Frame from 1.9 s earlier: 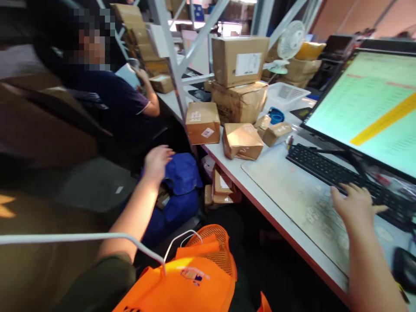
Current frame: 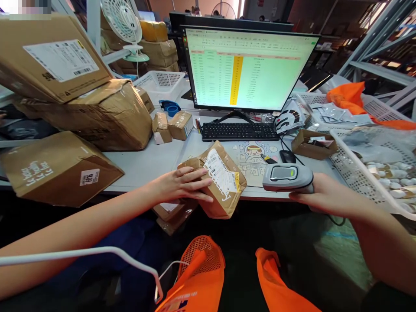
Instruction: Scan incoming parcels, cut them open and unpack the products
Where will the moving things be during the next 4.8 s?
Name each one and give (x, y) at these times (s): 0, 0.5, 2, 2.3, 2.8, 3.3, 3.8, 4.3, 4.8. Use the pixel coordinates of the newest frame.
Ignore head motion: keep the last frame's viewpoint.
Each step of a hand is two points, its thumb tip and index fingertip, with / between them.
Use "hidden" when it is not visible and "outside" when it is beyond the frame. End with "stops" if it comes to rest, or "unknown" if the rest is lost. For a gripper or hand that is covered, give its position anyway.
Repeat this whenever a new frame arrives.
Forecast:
small taped cardboard parcel: (216, 179) (181, 167) (182, 166) (182, 168) (155, 169) (174, 166) (171, 165) (171, 167) (179, 165)
gray barcode scanner: (289, 179) (316, 175) (319, 177) stops
black and yellow utility knife: (269, 160) (269, 160) (226, 182) (215, 179) (263, 169) (219, 179) (201, 180) (221, 159) (215, 165)
left hand: (191, 190)/(209, 202) (167, 198)/(149, 168) (196, 182)/(195, 165) (196, 183)/(194, 162) (124, 193)/(130, 182) (123, 151)/(145, 148) (181, 181)/(174, 173) (179, 182)/(174, 174) (188, 176)/(178, 164)
right hand: (290, 198)/(279, 186) (315, 173)/(319, 177) (236, 192)/(229, 180) (224, 188)/(219, 177) (267, 174)/(265, 165) (227, 187)/(222, 176) (210, 186)/(204, 177) (227, 165)/(225, 155) (227, 167)/(222, 161)

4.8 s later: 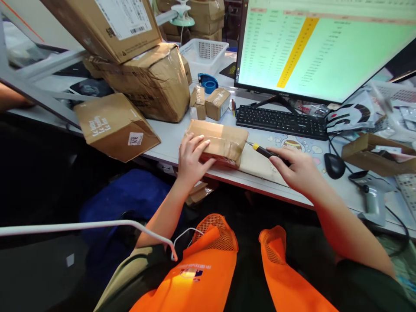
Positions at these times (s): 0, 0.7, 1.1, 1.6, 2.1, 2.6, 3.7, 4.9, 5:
small taped cardboard parcel: (218, 143) (223, 140) (225, 141) (227, 140) (227, 145) (222, 140) (231, 147) (236, 165) (240, 164)
black and yellow utility knife: (265, 153) (220, 144) (261, 142) (287, 159) (296, 169) stops
pale blue product box: hidden hidden hidden hidden hidden (239, 145) (239, 145) (244, 155) (249, 153)
left hand: (221, 157)/(214, 142) (227, 154)/(226, 149) (227, 152)/(224, 147) (223, 137)/(226, 119) (225, 146)/(237, 128) (224, 114)/(224, 116) (234, 162)/(228, 161) (224, 163)/(238, 130) (226, 166)/(236, 129)
right hand: (269, 157)/(263, 149) (230, 146)/(235, 146) (267, 145)/(266, 141) (288, 163)/(288, 158) (241, 145)/(246, 133) (233, 156)/(238, 137) (248, 145)/(256, 144) (259, 184)/(259, 153) (255, 191)/(262, 152)

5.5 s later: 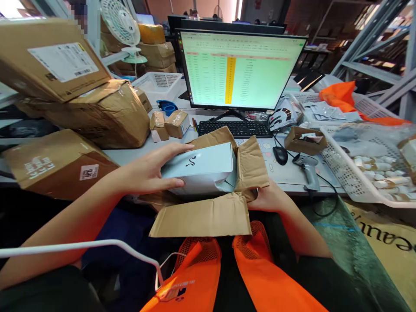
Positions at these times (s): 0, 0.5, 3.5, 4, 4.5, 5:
small taped cardboard parcel: (214, 191) (220, 205) hidden hidden hidden hidden
gray barcode scanner: (309, 171) (309, 171) hidden (276, 180) (257, 184) (255, 183)
pale blue product box: (200, 169) (206, 180) (191, 157) (199, 152) (204, 155) (205, 154)
left hand: (185, 182)/(194, 148) (189, 194)/(200, 161) (183, 161)/(173, 156) (197, 162)/(171, 154) (200, 161)/(181, 155) (202, 161)/(181, 154)
right hand: (236, 204)/(230, 182) (249, 219)/(241, 188) unknown

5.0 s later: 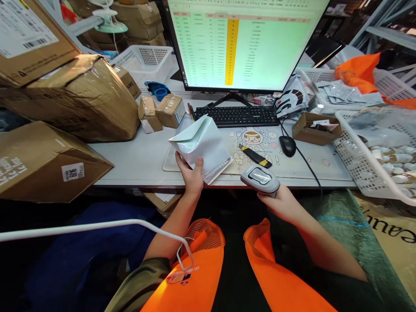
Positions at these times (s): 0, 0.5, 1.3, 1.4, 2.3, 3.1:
gray barcode scanner: (261, 181) (313, 164) stops
pale blue product box: (203, 149) (163, 153) (164, 154) (163, 155) (158, 156) (164, 153)
left hand: (200, 158)/(175, 148) (177, 168)/(138, 162) (178, 169)/(144, 170) (178, 169)/(142, 170) (176, 171)/(139, 170) (177, 169)/(143, 169)
right hand: (256, 194)/(249, 182) (306, 159)/(309, 164) (251, 122)/(257, 120) (252, 121)/(257, 119) (251, 123)/(253, 119) (245, 113)/(250, 110)

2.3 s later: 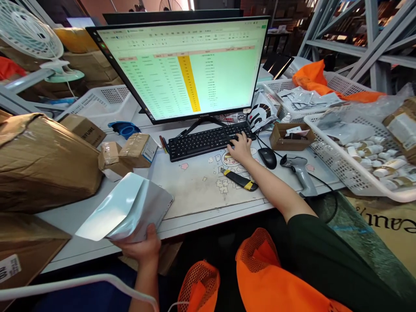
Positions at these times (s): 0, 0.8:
pale blue product box: (129, 211) (136, 205)
right hand: (229, 144)/(230, 140) (220, 136)/(225, 131)

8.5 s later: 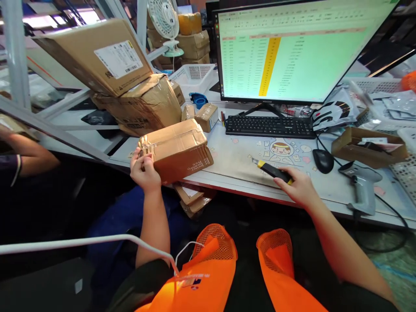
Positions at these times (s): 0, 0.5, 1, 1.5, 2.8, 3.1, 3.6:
black and yellow utility knife: (274, 172) (239, 174) (260, 164) (278, 167) (318, 168) (319, 171) (321, 181)
cardboard parcel with white lettering: (176, 152) (203, 149) (210, 153) (229, 156) (252, 158) (251, 155) (257, 163)
left hand: (148, 157)/(151, 155) (170, 122)/(179, 120) (216, 174)/(216, 163) (214, 163)/(204, 146) (250, 142)/(250, 135) (249, 118)/(245, 117) (241, 125)/(238, 130)
right hand: (275, 178)/(276, 171) (242, 182)/(244, 171) (264, 167)/(268, 158) (278, 178)/(276, 163) (314, 170)/(317, 177) (279, 155)/(282, 140) (284, 190)/(279, 186)

